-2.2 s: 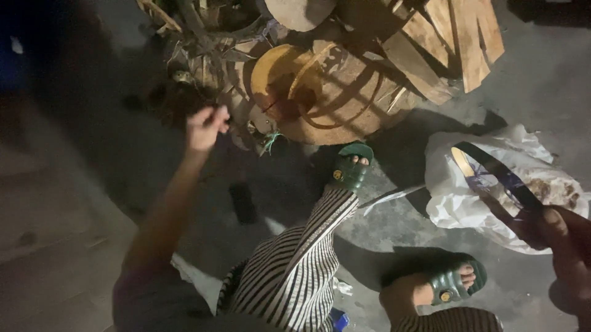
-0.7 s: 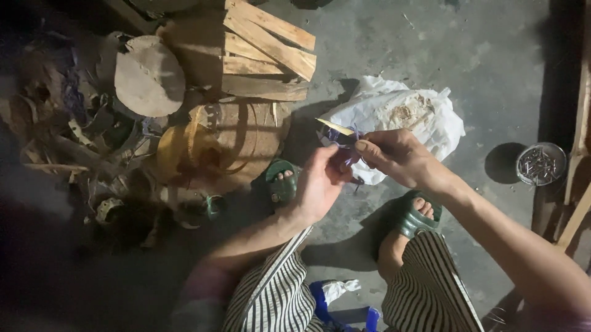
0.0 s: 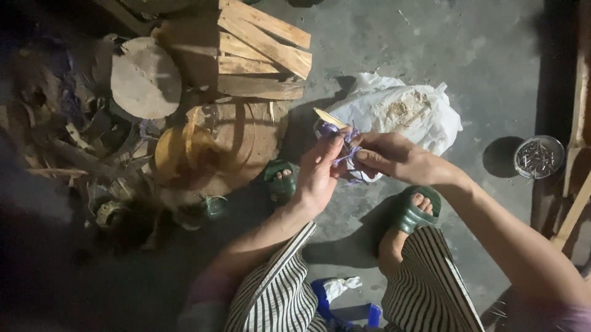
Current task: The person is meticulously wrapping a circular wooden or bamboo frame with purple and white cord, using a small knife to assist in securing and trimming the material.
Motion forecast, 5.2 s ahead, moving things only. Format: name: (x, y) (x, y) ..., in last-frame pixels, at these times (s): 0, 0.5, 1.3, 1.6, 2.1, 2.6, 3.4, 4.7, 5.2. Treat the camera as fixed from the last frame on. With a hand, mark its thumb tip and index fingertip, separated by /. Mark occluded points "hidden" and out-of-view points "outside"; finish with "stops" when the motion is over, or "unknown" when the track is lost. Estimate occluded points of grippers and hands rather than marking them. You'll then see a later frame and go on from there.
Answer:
left hand: (342, 137)/(349, 129) (349, 143)/(352, 130) (348, 137)/(348, 122) (346, 139)/(348, 125) (346, 139)/(351, 134) (349, 142)/(355, 137) (347, 142)/(347, 145) (345, 137)/(350, 135) (343, 141)/(349, 137)
right hand: (357, 151)/(353, 164) (364, 161)/(353, 158) (363, 155)/(363, 154) (365, 159)/(356, 150) (362, 161)/(352, 148) (356, 161)/(373, 142) (349, 155)/(360, 143) (358, 155)/(372, 130) (355, 152)/(363, 135)

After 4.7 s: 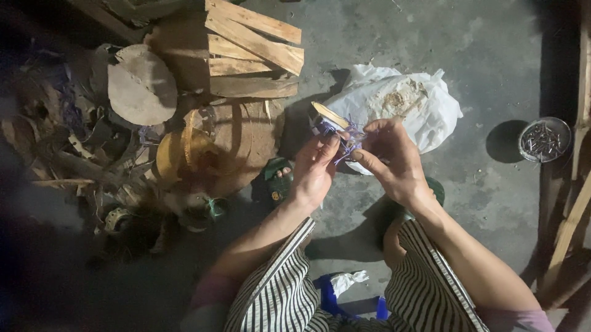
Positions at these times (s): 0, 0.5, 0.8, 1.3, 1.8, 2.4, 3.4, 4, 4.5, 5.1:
left hand: (337, 136)/(342, 134) (337, 140)/(343, 136) (336, 139)/(342, 131) (340, 135)/(342, 137) (340, 132)/(339, 137) (338, 138)/(334, 145) (339, 143)/(336, 155) (333, 144)/(329, 153) (333, 145)/(336, 155) (341, 149)/(351, 127)
right hand: (351, 154)/(364, 128) (347, 151)/(355, 134) (353, 149)/(361, 139) (356, 142)/(363, 136) (354, 149)/(359, 140) (355, 152)/(358, 145) (359, 159)/(364, 148) (358, 158)/(359, 150) (364, 155)/(366, 146) (369, 145)/(372, 138)

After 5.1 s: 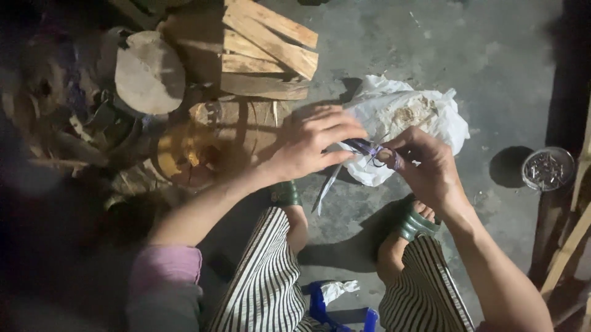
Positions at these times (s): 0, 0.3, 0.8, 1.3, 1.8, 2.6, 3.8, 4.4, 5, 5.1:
left hand: (355, 156)/(368, 135) (355, 150)/(370, 137) (356, 146)/(376, 135) (346, 170)/(362, 161) (353, 167)/(364, 163) (352, 167)/(362, 166) (358, 157)/(358, 148) (353, 153)/(352, 148) (350, 149)/(351, 143) (352, 149)/(352, 143)
right hand: (383, 154)/(386, 148) (381, 153)/(384, 145) (379, 155)/(382, 146) (374, 167)/(375, 159) (375, 172)/(375, 163) (377, 173)/(376, 161) (367, 166)/(374, 153) stops

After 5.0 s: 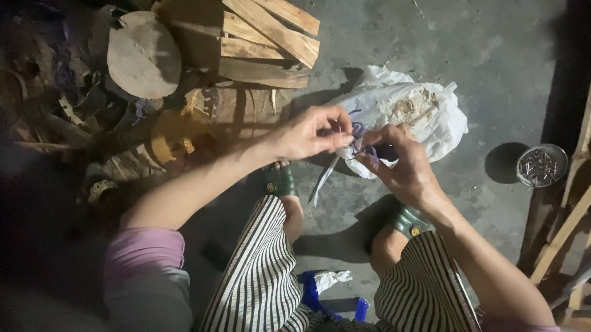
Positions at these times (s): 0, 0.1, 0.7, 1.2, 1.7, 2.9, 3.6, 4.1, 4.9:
left hand: (348, 142)/(349, 136) (350, 142)/(350, 136) (351, 150)/(349, 146) (352, 153)/(352, 147) (358, 143)/(364, 129) (324, 184)/(327, 186) (355, 101)/(359, 108) (371, 114)/(370, 120) (375, 123)/(370, 125)
right hand: (361, 157)/(367, 144) (362, 159)/(369, 145) (362, 165)/(368, 154) (357, 168)/(367, 156) (368, 156)/(374, 149) (364, 148)/(370, 143) stops

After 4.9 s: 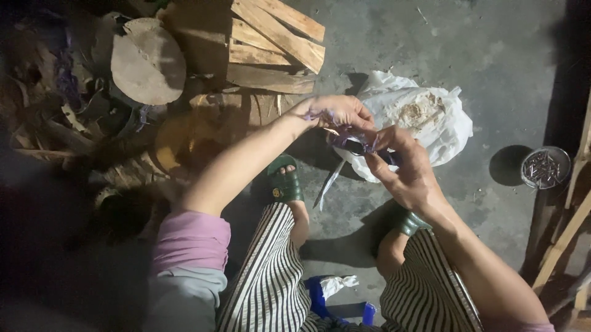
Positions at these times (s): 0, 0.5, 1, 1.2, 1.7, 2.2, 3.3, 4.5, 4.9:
bamboo hoop wrapped with purple cord: (361, 144) (363, 141) (365, 141) (358, 147) (353, 147) (357, 150) (361, 155) (365, 161) (365, 162)
left hand: (374, 129)/(369, 131) (334, 178)/(339, 174) (348, 198)/(344, 204) (356, 201)/(358, 201) (348, 211)/(353, 205) (355, 183)/(357, 184) (365, 129)/(368, 135) (362, 143)/(368, 143) (363, 146)/(370, 148)
right hand: (366, 157)/(373, 149) (372, 151)/(378, 144) (373, 152)/(378, 147) (362, 158)/(367, 150) (352, 167)/(358, 156) (363, 161)/(366, 156) (355, 166)/(359, 160) (362, 179)/(366, 162) (381, 164)/(373, 163)

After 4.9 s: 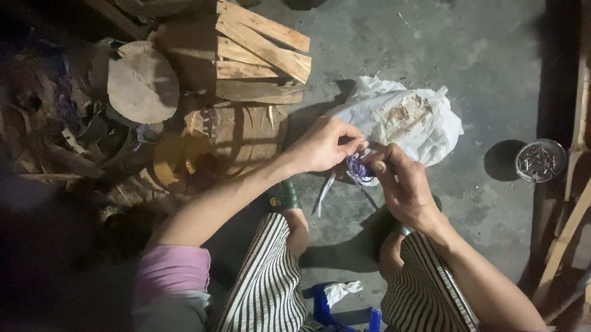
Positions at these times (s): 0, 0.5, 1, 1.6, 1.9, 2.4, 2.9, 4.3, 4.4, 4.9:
bamboo hoop wrapped with purple cord: (359, 163) (361, 162) (363, 162) (363, 161) (366, 160) (363, 156) (362, 148) (363, 133) stops
left hand: (356, 147)/(364, 149) (355, 144)/(362, 146) (359, 139)/(364, 141) (360, 135)/(363, 141) (364, 137)/(367, 143) (362, 138)/(365, 139) (367, 110)/(376, 99) (343, 172)/(357, 186) (341, 180)/(346, 213) (363, 165)/(362, 138)
right hand: (374, 164)/(366, 164) (374, 168)/(367, 162) (380, 153)/(369, 154) (364, 176)/(363, 157) (361, 179)/(366, 154) (364, 171)/(364, 152) (368, 171)/(373, 162) (382, 149)/(387, 150) (379, 151)/(388, 154) (375, 151)/(382, 152)

